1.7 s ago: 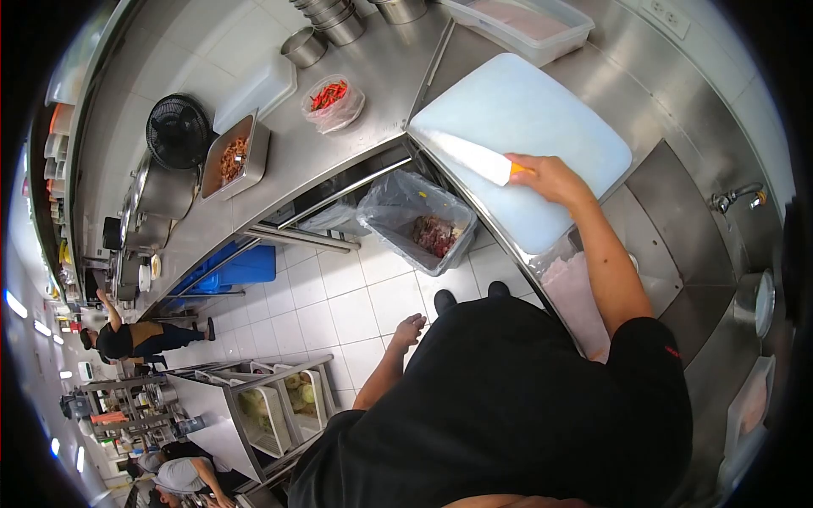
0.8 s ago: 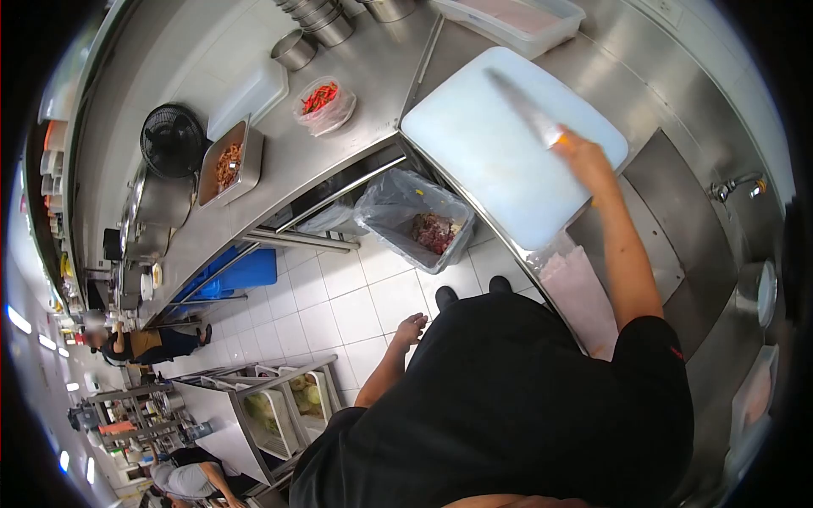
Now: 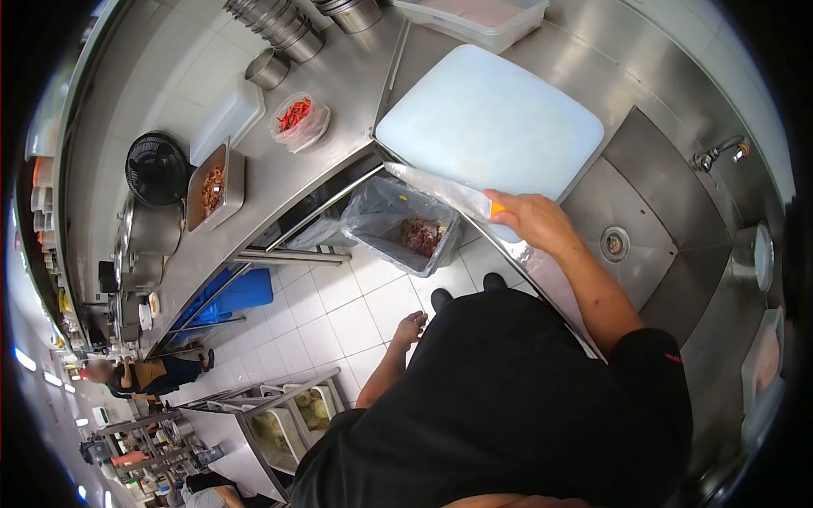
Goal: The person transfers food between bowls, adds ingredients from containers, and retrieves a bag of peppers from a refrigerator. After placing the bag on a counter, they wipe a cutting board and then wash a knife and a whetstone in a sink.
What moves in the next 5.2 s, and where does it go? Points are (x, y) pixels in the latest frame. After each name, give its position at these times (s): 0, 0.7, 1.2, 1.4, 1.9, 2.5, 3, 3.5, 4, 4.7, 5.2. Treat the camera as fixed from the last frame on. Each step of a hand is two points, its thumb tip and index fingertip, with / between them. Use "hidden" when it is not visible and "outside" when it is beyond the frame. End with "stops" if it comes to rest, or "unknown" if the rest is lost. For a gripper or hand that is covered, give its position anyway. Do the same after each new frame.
chef's knife with yellow handle: (460, 197) (527, 170) (496, 210) (583, 139) (526, 122) (531, 105) (486, 115) (416, 197) (554, 126) (604, 237) (693, 254)
left hand: (426, 314)/(424, 310) (429, 309)/(424, 305) (427, 317)/(425, 313) (425, 315)/(420, 310) (426, 318)/(422, 313) (421, 320)/(419, 317) (423, 329)/(418, 325) (425, 338)/(421, 334) (421, 357)/(420, 351) (402, 360)/(401, 353) (433, 340)/(431, 338)
right hand: (501, 212)/(498, 188) (556, 211)/(558, 186) (540, 242)/(538, 213) (591, 174)/(596, 156) (541, 156)/(546, 136) (541, 134)/(548, 117) (509, 145)/(512, 124) (452, 204)/(447, 180) (560, 152)/(569, 134) (600, 294)/(618, 275) (684, 268)/(697, 256)

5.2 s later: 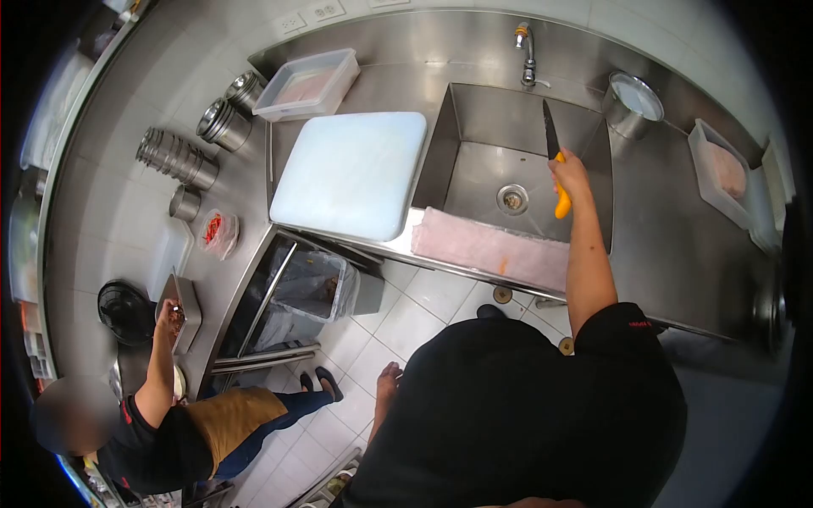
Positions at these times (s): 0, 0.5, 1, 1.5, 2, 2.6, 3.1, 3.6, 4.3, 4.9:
chef's knife with yellow handle: (554, 146) (564, 135) (550, 139) (527, 152) (494, 115) (499, 163) (491, 176) (483, 186) (479, 188) (476, 189)
soapy blue-green sponge: (638, 99) (638, 99) (638, 99) (638, 99) (638, 99) (638, 99) (626, 94) (628, 85) (618, 98) (622, 95)
left hand: (396, 364)/(398, 366) (435, 371)/(432, 371) (439, 361)/(435, 361) (446, 377)/(444, 376) (418, 317)/(419, 313) (521, 162)/(526, 167) (523, 174)/(515, 173) (518, 182)/(508, 183) (509, 183)/(504, 183) (509, 187)/(504, 185)
right hand: (552, 162)/(562, 146) (564, 156)/(570, 140) (558, 159)/(560, 146) (539, 167)/(538, 159) (508, 137)/(507, 126) (540, 185)/(528, 153) (627, 100)/(633, 99) (636, 92)/(636, 79) (618, 108)/(616, 89) (629, 90)/(629, 81)

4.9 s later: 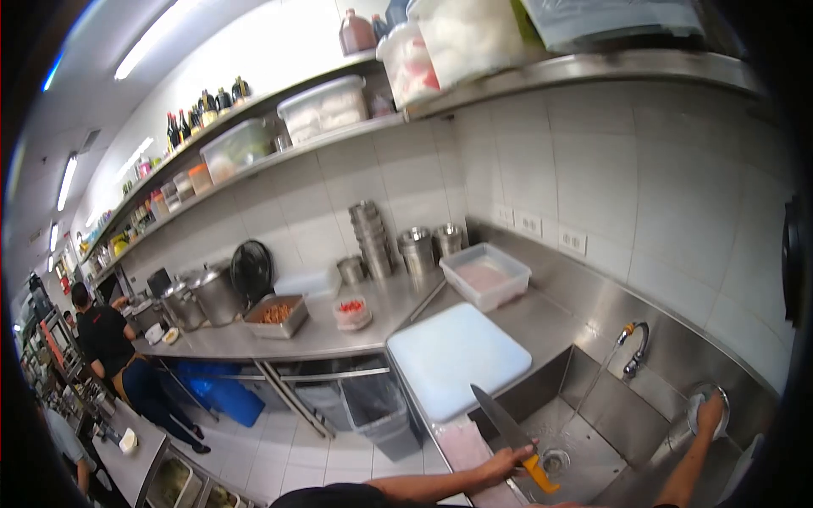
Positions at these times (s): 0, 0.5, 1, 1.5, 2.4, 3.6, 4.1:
chef's knife with yellow handle: (512, 433) (512, 433) (509, 427) (537, 390) (545, 384) (521, 399) (537, 389)
soapy blue-green sponge: (700, 406) (701, 405) (609, 431) (564, 435) (547, 425) (522, 439) (531, 451)
left hand: (531, 446)/(536, 444) (534, 448)/(536, 449) (534, 438)/(537, 433) (544, 395)/(551, 397) (540, 364)/(543, 377) (511, 363)/(519, 389) (529, 401)/(539, 407)
right hand: (709, 402)/(716, 392) (703, 405)/(708, 398) (604, 443)/(614, 414) (560, 440)/(570, 431) (534, 432)/(544, 422) (510, 444)/(522, 431) (522, 452)/(531, 444)

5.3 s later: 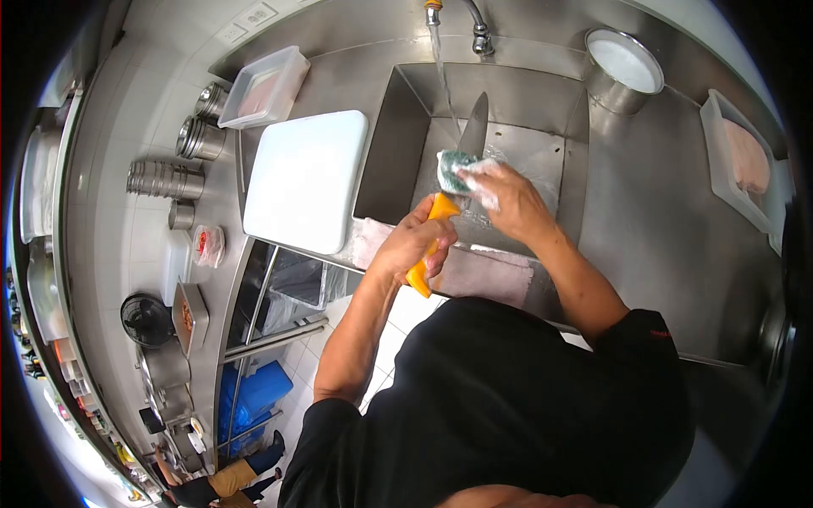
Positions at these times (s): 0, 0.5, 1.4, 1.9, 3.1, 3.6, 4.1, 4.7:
chef's knife with yellow handle: (460, 171) (451, 191) (442, 169) hidden (424, 91) (441, 94) (459, 121) (457, 124)
soapy blue-green sponge: (460, 174) (538, 105) (598, 38) (623, 62) stops
left hand: (451, 225)/(454, 210) (434, 231)/(428, 180) (412, 199)/(421, 167) (450, 120)/(453, 115) (436, 77)/(440, 82) (454, 88)/(445, 91) (454, 90)/(440, 85) (455, 78)/(426, 81)
right hand: (478, 192)/(461, 171) (538, 110)/(537, 108) (606, 50)/(606, 34) (455, 124)/(451, 98) (447, 77)/(438, 78) (459, 77)/(444, 83) (445, 105)/(444, 85) (445, 101)/(447, 94)

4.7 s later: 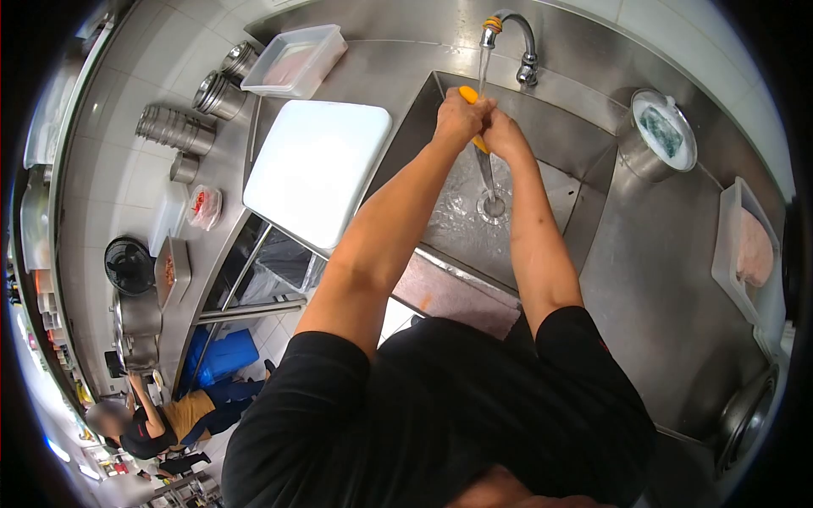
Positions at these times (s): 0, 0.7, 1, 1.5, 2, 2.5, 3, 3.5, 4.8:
chef's knife with yellow handle: (481, 150) (483, 149) (484, 146) (480, 147) (457, 193) (482, 205) (497, 210) (465, 236) (308, 257)
left hand: (492, 104)/(462, 98) (487, 112)/(464, 104) (489, 104)/(474, 103) (491, 118)/(469, 108) (470, 163)/(461, 145) (496, 219)/(476, 186) (496, 279)/(504, 261) (380, 240)/(405, 231) (278, 242)/(304, 233)
right hand: (475, 124)/(479, 117) (475, 88)/(478, 87) (486, 92)/(488, 84) (542, 97)/(541, 76) (486, 196)/(488, 164) (492, 212)/(473, 206) (504, 237)/(503, 224) (484, 305)/(504, 272) (340, 311)/(340, 281)

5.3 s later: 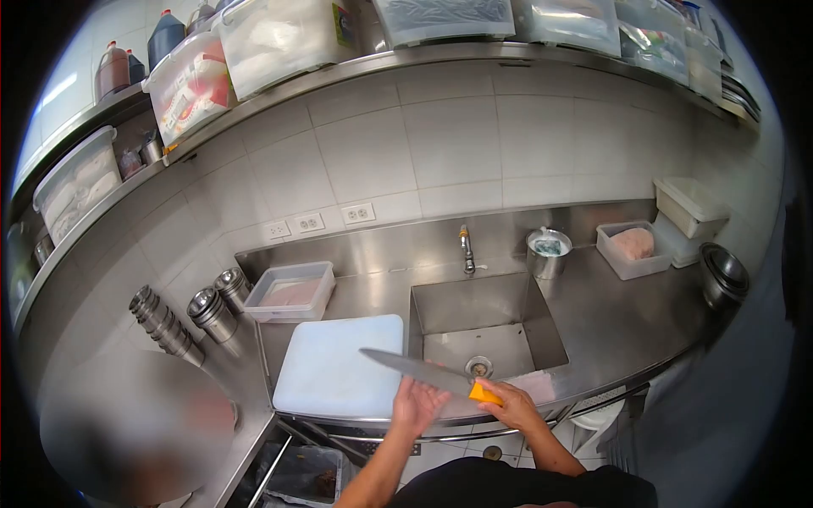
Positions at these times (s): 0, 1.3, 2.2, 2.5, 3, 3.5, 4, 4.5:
chef's knife with yellow handle: (445, 378) (565, 311) (564, 323) (559, 320) (483, 331) (458, 340) (442, 332) (425, 363)
left hand: (406, 368)/(426, 361) (509, 82)/(503, 62) (535, 70)/(515, 45) (519, 130)/(501, 115) (264, 130)/(241, 113) (264, 118)/(254, 105) (215, 154)/(206, 147) (158, 170)/(146, 166)
right hand: (482, 406)/(481, 378) (589, 336)/(590, 322) (591, 344)/(589, 331) (582, 341)/(579, 329) (508, 352)/(512, 342) (471, 367)/(483, 358) (457, 358)/(469, 350) (425, 386)/(440, 375)

